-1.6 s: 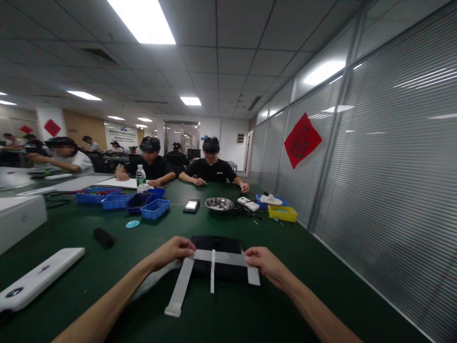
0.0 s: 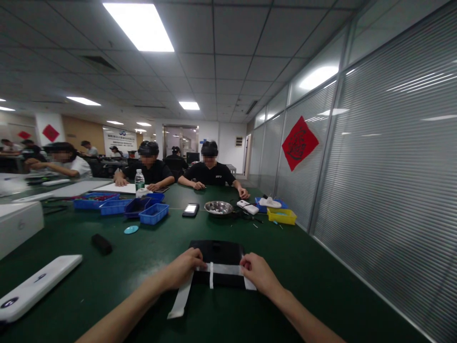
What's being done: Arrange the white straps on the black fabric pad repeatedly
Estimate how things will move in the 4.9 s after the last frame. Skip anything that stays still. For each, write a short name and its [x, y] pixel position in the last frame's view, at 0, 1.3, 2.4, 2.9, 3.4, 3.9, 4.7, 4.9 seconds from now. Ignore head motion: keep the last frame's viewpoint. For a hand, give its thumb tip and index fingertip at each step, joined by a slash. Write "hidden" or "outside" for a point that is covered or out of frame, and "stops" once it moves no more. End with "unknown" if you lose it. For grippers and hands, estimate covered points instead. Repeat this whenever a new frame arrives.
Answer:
left hand: [196, 267]/[208, 272] [206, 268]/[216, 268] [209, 269]/[215, 270] [206, 267]/[211, 271] [201, 268]/[206, 271] [201, 266]/[205, 271] [195, 267]/[200, 271] [192, 269]/[197, 270]
right hand: [241, 267]/[240, 267] [212, 285]/[209, 280] [213, 282]/[210, 280] [230, 268]/[230, 278] [223, 273]/[223, 279] [209, 289]/[209, 287] [238, 268]/[237, 274] [239, 269]/[238, 273]

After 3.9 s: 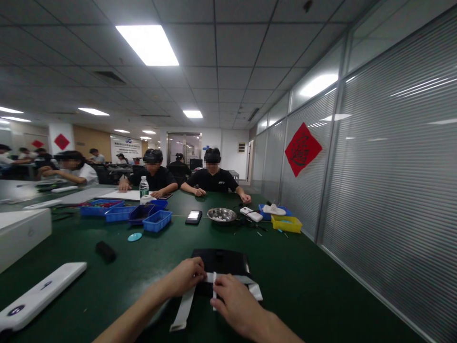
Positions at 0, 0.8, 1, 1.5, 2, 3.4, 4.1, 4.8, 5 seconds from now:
black glossy pad: [219, 270] [219, 270] [219, 270] [219, 270] [218, 273] [316, 264] [336, 281] [340, 283] [340, 283]
white branched strap: [215, 277] [215, 278] [215, 278] [215, 277] [215, 277] [303, 258] [320, 273] stops
left hand: [204, 276]/[208, 282] [198, 277]/[203, 281] [195, 279]/[200, 281] [169, 252]/[166, 258] [159, 254]/[159, 252] stops
right hand: [212, 301]/[212, 298] [242, 279]/[241, 285] [243, 280]/[242, 285] [239, 266]/[234, 265] [222, 257]/[218, 252] [323, 254]/[322, 256] [345, 272]/[346, 276] [351, 291]/[366, 318] [351, 295]/[362, 316]

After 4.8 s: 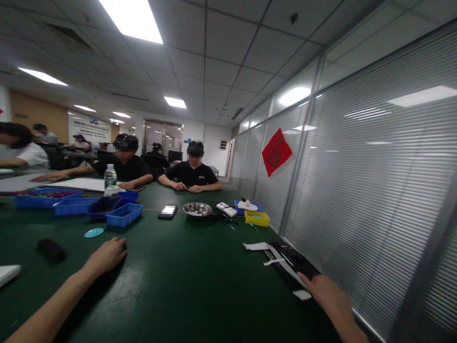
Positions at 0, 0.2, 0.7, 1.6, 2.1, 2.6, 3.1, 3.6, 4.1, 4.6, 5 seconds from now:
black glossy pad: [294, 266] [294, 266] [294, 266] [294, 266] [294, 266] [290, 263] [241, 251] [183, 277] stops
white branched strap: [281, 260] [281, 260] [277, 251] [271, 233] [245, 257] [245, 257] [245, 257] [245, 257] [245, 257] [248, 254] [250, 226]
left hand: [126, 250]/[125, 249] [126, 250]/[126, 249] [126, 250]/[126, 249] [126, 250]/[126, 249] [127, 250]/[126, 250] [125, 250]/[125, 249] [126, 250]/[125, 250] [138, 249]/[138, 252] [152, 257]/[157, 254] [149, 259]/[156, 255] [149, 258]/[152, 257]

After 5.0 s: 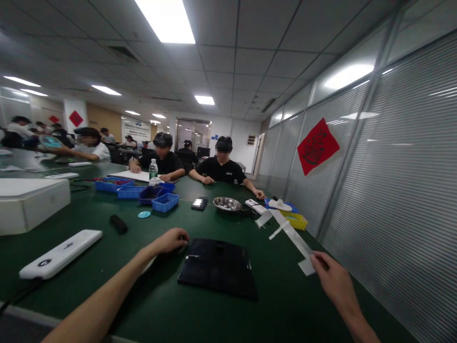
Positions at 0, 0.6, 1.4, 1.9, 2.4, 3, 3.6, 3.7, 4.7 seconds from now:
white branched strap: [287, 227] [229, 251] [214, 267] stops
left hand: [187, 243]/[189, 243] [197, 227]/[203, 241] [195, 268]/[197, 263] [195, 269]/[198, 262] [196, 269]/[198, 262] [197, 270]/[214, 271] [208, 270]/[214, 272] [208, 270]/[215, 271] [210, 271]/[219, 272]
right hand: [311, 256]/[308, 254] [264, 265]/[261, 271] [247, 271]/[245, 271] [247, 272]/[245, 271] [246, 272]/[244, 273] [246, 274]/[244, 272] [214, 278]/[210, 277] [213, 281]/[210, 276] [216, 305]/[210, 286]

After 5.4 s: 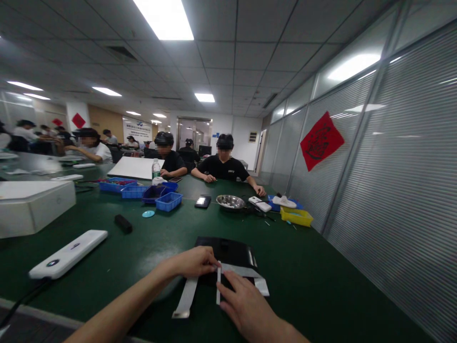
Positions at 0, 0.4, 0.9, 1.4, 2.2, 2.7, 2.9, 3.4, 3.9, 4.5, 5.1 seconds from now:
black glossy pad: [223, 265] [223, 265] [223, 265] [223, 265] [223, 265] [223, 264] [223, 265] [277, 249] [334, 268] [348, 281] [351, 282]
white branched strap: [219, 268] [219, 267] [219, 268] [219, 268] [220, 267] [220, 267] [220, 267] [268, 241] [324, 259] [333, 270] [280, 246]
left hand: [216, 270]/[223, 269] [216, 271]/[224, 268] [216, 271]/[223, 268] [215, 270]/[222, 268] [176, 235]/[177, 238] [168, 234]/[167, 233] stops
right hand: [224, 306]/[215, 285] [224, 305]/[215, 286] [224, 305]/[215, 286] [225, 304]/[216, 287] [237, 259]/[233, 248] [224, 247]/[222, 244] [225, 247]/[223, 245] [280, 234]/[280, 237] [349, 262]/[351, 269] [355, 271]/[360, 281] [363, 290]/[373, 308]

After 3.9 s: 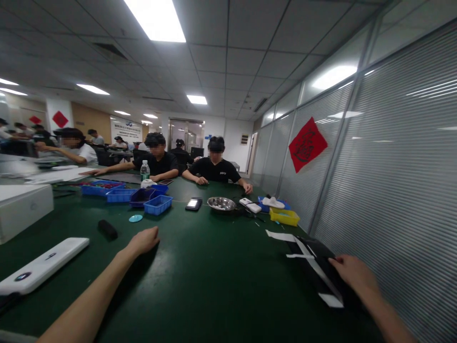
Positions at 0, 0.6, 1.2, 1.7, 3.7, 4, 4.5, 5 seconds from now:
black glossy pad: [318, 265] [330, 277] [332, 278] [332, 278] [325, 276] [328, 270] [240, 272] [213, 274]
white branched strap: [308, 257] [317, 267] [268, 246] stops
left hand: [158, 238]/[156, 238] [159, 238]/[156, 239] [158, 238]/[157, 239] [159, 239]/[157, 239] [159, 238]/[157, 239] [159, 239]/[158, 238] [171, 233]/[170, 236] [184, 245]/[187, 238]
right hand: [331, 259]/[333, 265] [336, 267]/[340, 276] [342, 284]/[352, 301] [341, 291]/[346, 295] [335, 267]/[338, 274] [339, 259]/[341, 265] [244, 245]/[241, 243] [211, 253]/[209, 249]

